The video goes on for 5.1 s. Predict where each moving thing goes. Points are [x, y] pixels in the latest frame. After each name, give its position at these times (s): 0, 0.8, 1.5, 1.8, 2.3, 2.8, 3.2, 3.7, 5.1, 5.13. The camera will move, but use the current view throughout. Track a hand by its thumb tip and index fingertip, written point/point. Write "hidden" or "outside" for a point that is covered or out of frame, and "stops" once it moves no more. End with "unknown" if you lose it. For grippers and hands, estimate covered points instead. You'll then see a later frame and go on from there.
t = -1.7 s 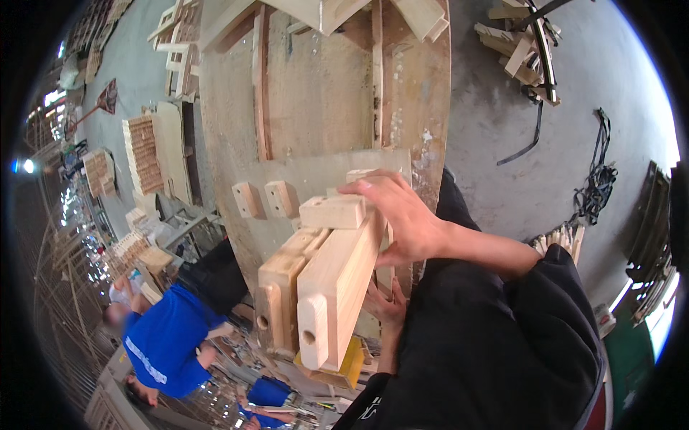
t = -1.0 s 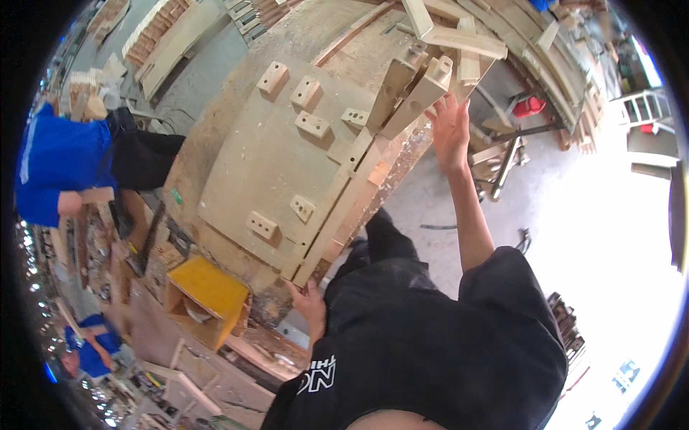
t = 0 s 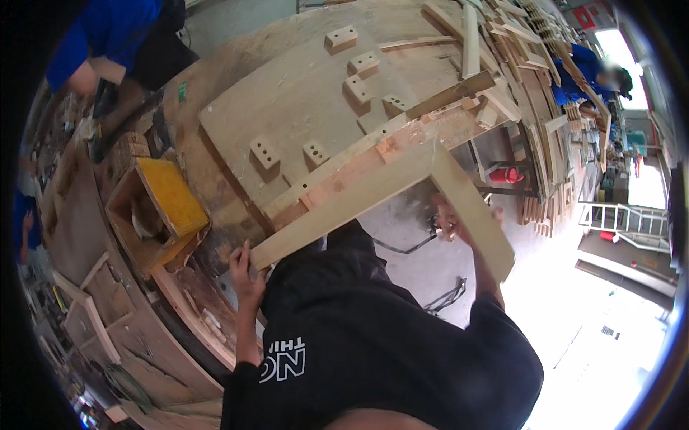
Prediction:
L-shaped wooden frame piece: [425, 167] [445, 138] [406, 177] [332, 222] [544, 99] [518, 92] [523, 86] [508, 108] stops
left hand: [265, 267]/[247, 241] [248, 225]/[211, 171] [220, 140]/[193, 105] [210, 98]/[163, 56] [185, 188]/[153, 181] [173, 194]/[141, 185] [180, 185]/[147, 175] [190, 195]/[165, 186] [95, 306]/[95, 312] [93, 308]/[94, 314]
right hand: [500, 208]/[449, 188] [482, 293]/[451, 213] [464, 264]/[392, 227] [398, 298]/[394, 220] [535, 148]/[548, 131] [518, 107]/[501, 93] [521, 103]/[523, 106] [542, 118]/[541, 112] [186, 241]/[229, 254] [182, 242]/[225, 253]

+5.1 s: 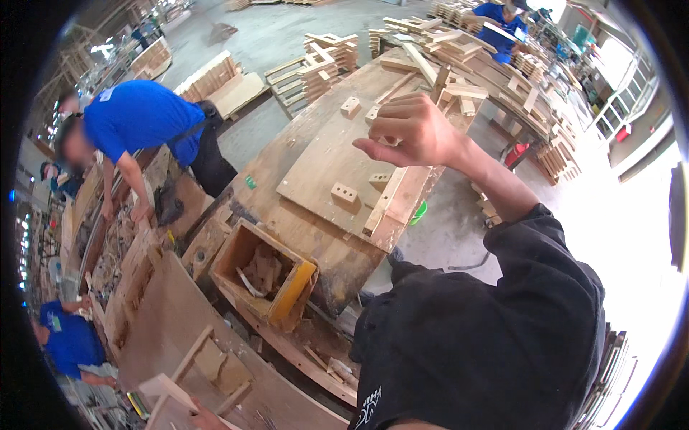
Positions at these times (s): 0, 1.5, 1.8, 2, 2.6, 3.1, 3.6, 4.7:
L-shaped wooden frame piece: [167, 389] hidden [487, 28] [479, 85] [430, 142] [383, 160] [397, 130] [392, 161]
left hand: [190, 396]/[191, 405] [431, 367]/[448, 243] [356, 237]/[313, 212] [412, 230]/[387, 199] [390, 219]/[370, 200] [395, 205]/[374, 184] [395, 208]/[373, 186] [373, 240]/[340, 246]

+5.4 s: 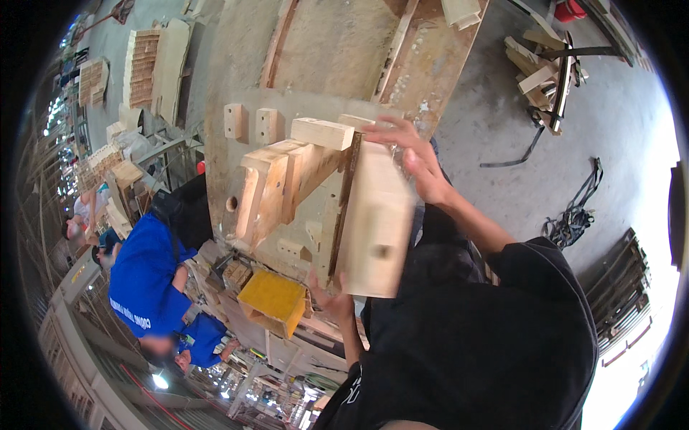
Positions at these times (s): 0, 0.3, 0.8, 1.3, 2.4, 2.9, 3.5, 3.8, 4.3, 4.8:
L-shaped wooden frame piece: [377, 215] [407, 170] [380, 257] [270, 355] outside hidden outside stops
left hand: [344, 274]/[314, 269] [370, 248]/[344, 235] [335, 296]/[306, 295] [235, 287]/[209, 299] [333, 196]/[296, 169] [353, 216]/[329, 200] [345, 205]/[328, 189] [348, 206]/[330, 193] [345, 251]/[337, 245] [334, 321]/[338, 322]
right hand: [399, 165]/[373, 131] [460, 158]/[419, 161] [478, 310]/[414, 271] [345, 405]/[271, 378] [528, 61]/outside outside unknown

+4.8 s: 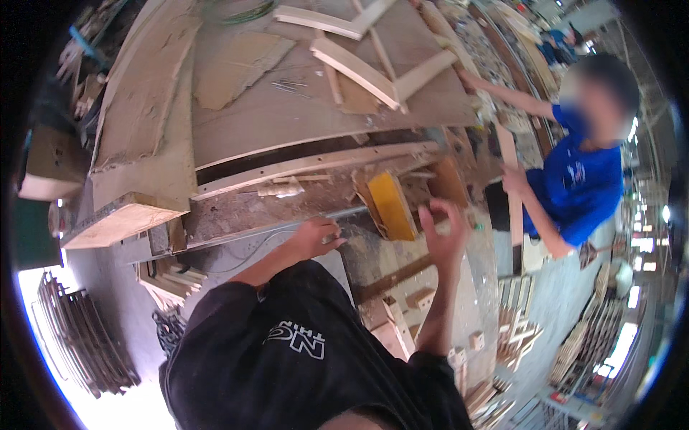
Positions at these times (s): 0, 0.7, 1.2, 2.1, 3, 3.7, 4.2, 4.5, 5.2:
L-shaped wooden frame piece: [388, 91] [349, 25] [547, 278] [418, 390] [431, 376] [440, 379] [446, 379] [445, 374] [410, 382]
left hand: [342, 240]/[334, 236] [271, 226]/[267, 223] [429, 207]/[469, 167] [369, 351]/[387, 346] [390, 344]/[419, 341] [387, 338]/[411, 337] [388, 343]/[414, 341] [392, 346]/[421, 341] [365, 311]/[374, 279]
right hand: [425, 210]/[434, 204] [383, 71]/[397, 64] [621, 269]/[600, 206] [411, 400]/[427, 415] [424, 396]/[429, 420] [434, 407]/[441, 429] [446, 404]/[452, 425] [436, 393]/[441, 421] [425, 394]/[424, 410]

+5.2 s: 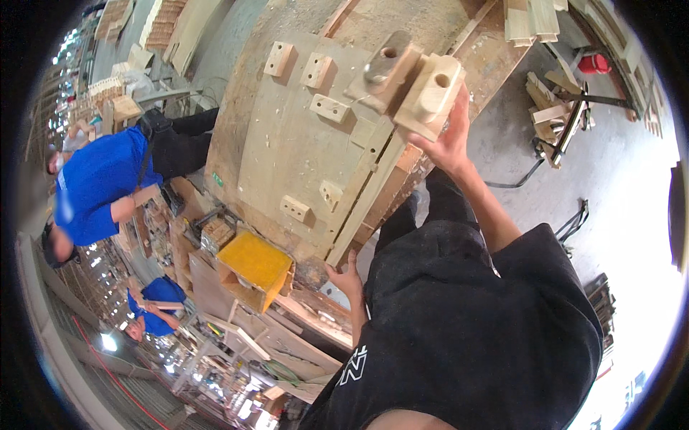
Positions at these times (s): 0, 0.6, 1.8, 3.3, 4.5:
L-shaped wooden frame piece: [415, 124] [449, 152] [283, 306] [270, 328] outside
left hand: [353, 250]/[325, 252] [387, 235]/[364, 216] [205, 239]/[176, 247] [114, 273]/[92, 300] [220, 243]/[206, 238]
right hand: [402, 135]/[455, 72] [523, 167]/[466, 161] [342, 380]/[273, 350] [360, 305]/[308, 340] outside

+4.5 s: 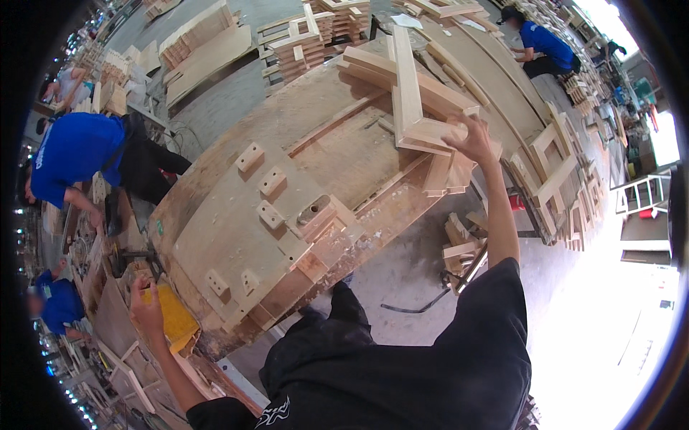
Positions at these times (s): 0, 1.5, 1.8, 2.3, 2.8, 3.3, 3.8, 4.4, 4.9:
L-shaped wooden frame piece: [129, 373] [129, 373] [129, 373] [129, 373] [129, 370] [100, 361] [273, 324] [308, 282] [289, 246]
left hand: [151, 284]/[141, 273] [174, 398]/[171, 399] [179, 389]/[172, 394] [177, 384]/[174, 389] [174, 385]/[173, 390] [147, 387]/[137, 397] [240, 348]/[223, 340] [277, 312]/[253, 306] [276, 300]/[247, 283]
right hand: [443, 142]/[450, 116] [131, 378]/[127, 391] [130, 394]/[138, 413] [142, 405]/[145, 421] [150, 394]/[138, 386] [88, 391]/[85, 379] [253, 379]/[234, 330] [310, 289]/[335, 247] [302, 270]/[362, 215]

